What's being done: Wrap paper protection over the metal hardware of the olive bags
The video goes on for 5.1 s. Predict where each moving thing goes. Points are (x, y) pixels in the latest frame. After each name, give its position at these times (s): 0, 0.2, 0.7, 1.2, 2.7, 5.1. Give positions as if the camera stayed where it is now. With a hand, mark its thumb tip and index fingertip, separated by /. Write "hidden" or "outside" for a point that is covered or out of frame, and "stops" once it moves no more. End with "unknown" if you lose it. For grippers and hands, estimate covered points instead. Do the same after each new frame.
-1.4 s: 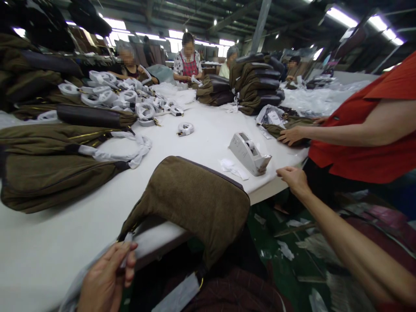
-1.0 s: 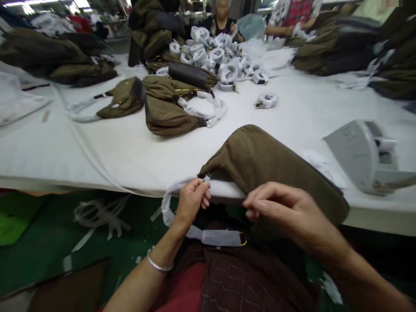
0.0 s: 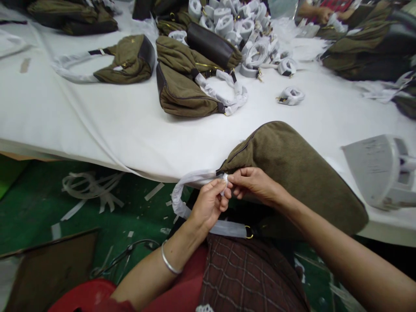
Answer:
olive shoulder bag: (296, 176) (297, 176) (296, 176) (299, 175) (301, 175) outside
left hand: (228, 180)/(229, 186) (231, 182)/(231, 188) (235, 187)/(236, 193) (237, 185)/(237, 197) (231, 187)/(231, 194) (233, 173)/(238, 165)
right hand: (227, 177)/(232, 185) (227, 183)/(231, 188) (223, 184)/(237, 189) (227, 177)/(235, 192) (231, 184)/(232, 189) outside

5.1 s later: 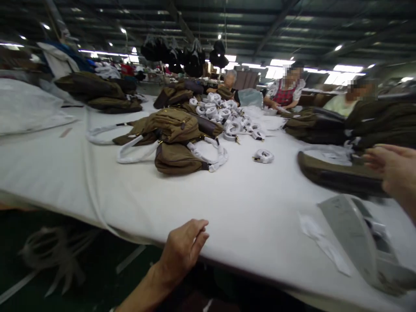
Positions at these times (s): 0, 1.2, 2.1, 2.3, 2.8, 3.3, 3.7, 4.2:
olive shoulder bag: (172, 124) (181, 91) (246, 147) (256, 134) (263, 215) (258, 212) (255, 208) (236, 221)
left hand: (205, 235)/(211, 226) (167, 83)/(168, 85) unknown
right hand: (368, 139)/(356, 149) (227, 186)/(225, 187) (285, 167)/(279, 164) (296, 167)/(281, 165) (264, 175)/(263, 178) (264, 179)/(263, 180) (280, 216)/(276, 207) (309, 259)/(302, 257)

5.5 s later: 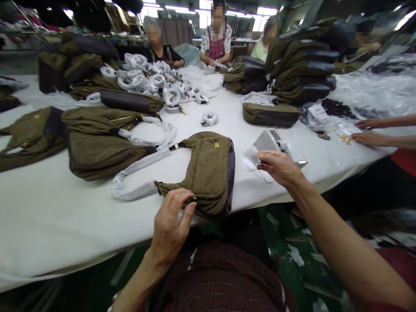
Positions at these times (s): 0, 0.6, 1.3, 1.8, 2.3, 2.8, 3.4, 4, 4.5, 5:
small white paper wrap: (252, 157) (166, 199) (172, 208) (176, 211) (176, 211) (176, 210) (187, 206) (193, 200) stops
left hand: (192, 203)/(195, 196) (168, 195)/(163, 197) (166, 208)/(170, 212) (170, 212)/(174, 214) (171, 213)/(174, 214) (172, 211)/(175, 210) (186, 210)/(186, 207) (194, 199)/(195, 201) (199, 196)/(197, 201) (193, 203)/(193, 205)
right hand: (256, 156)/(253, 158) (203, 186)/(199, 186) (192, 199)/(192, 200) (192, 200)/(192, 202) (193, 199)/(193, 202) (193, 200)/(193, 202) (196, 198)/(186, 193) (198, 201)/(190, 194) (197, 202)/(192, 195) (196, 199)/(195, 200)

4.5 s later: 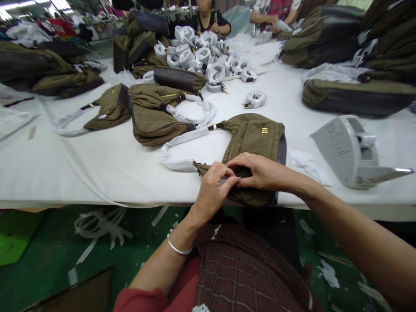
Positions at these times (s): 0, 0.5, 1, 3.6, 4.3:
olive shoulder bag: (254, 152) (254, 151) (253, 152) (257, 160) (264, 153)
small white paper wrap: (225, 180) (227, 179) (223, 176) (237, 186) (249, 186)
left hand: (237, 177)/(235, 181) (230, 183)/(229, 184) (230, 178)/(226, 175) (242, 187)/(235, 193) (250, 188)/(246, 198)
right hand: (234, 183)/(229, 175) (234, 179)/(232, 180) (236, 178)/(237, 184) unknown

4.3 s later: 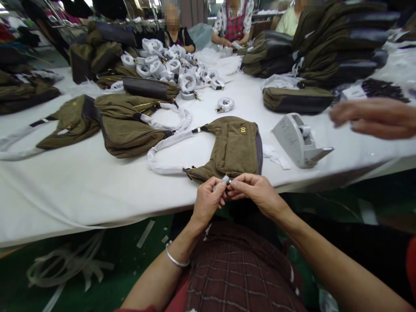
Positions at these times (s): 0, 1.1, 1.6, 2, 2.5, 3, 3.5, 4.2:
small white paper wrap: (226, 180) (226, 188) (228, 185) (230, 180) (229, 182) (229, 188) (230, 188) (233, 189)
left hand: (227, 181)/(226, 191) (231, 194)/(229, 196) (232, 188)/(231, 193) (231, 181)/(228, 193) (227, 188)/(228, 197) (231, 188)/(228, 199) (230, 191)/(231, 198) (231, 191)/(229, 204)
right hand: (231, 183)/(233, 187) (226, 189)/(225, 193) (226, 183)/(228, 191) (236, 176)/(227, 179) (236, 173)/(226, 183) (229, 185)/(229, 195) (232, 185)/(229, 196) (237, 187)/(229, 193)

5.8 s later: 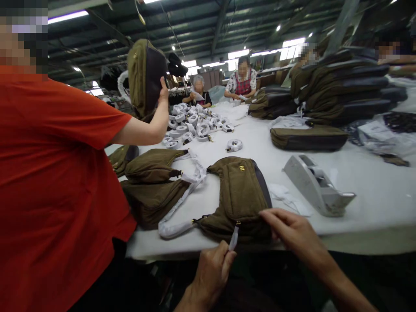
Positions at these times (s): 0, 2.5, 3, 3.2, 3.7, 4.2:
olive shoulder bag: (240, 198) (224, 115) stops
olive shoulder bag: (122, 159) (122, 159) (128, 169) (123, 170) (186, 169) (222, 215)
left hand: (232, 254)/(233, 264) (218, 250)/(219, 255) (200, 233)/(200, 236) (197, 233)/(198, 238) (186, 226)/(190, 234) (200, 248)/(204, 252)
right hand: (259, 215)/(258, 218) (187, 158)/(190, 158) (163, 172)/(155, 167) (169, 161)/(164, 161) (232, 164)/(233, 155) (278, 212)/(271, 200)

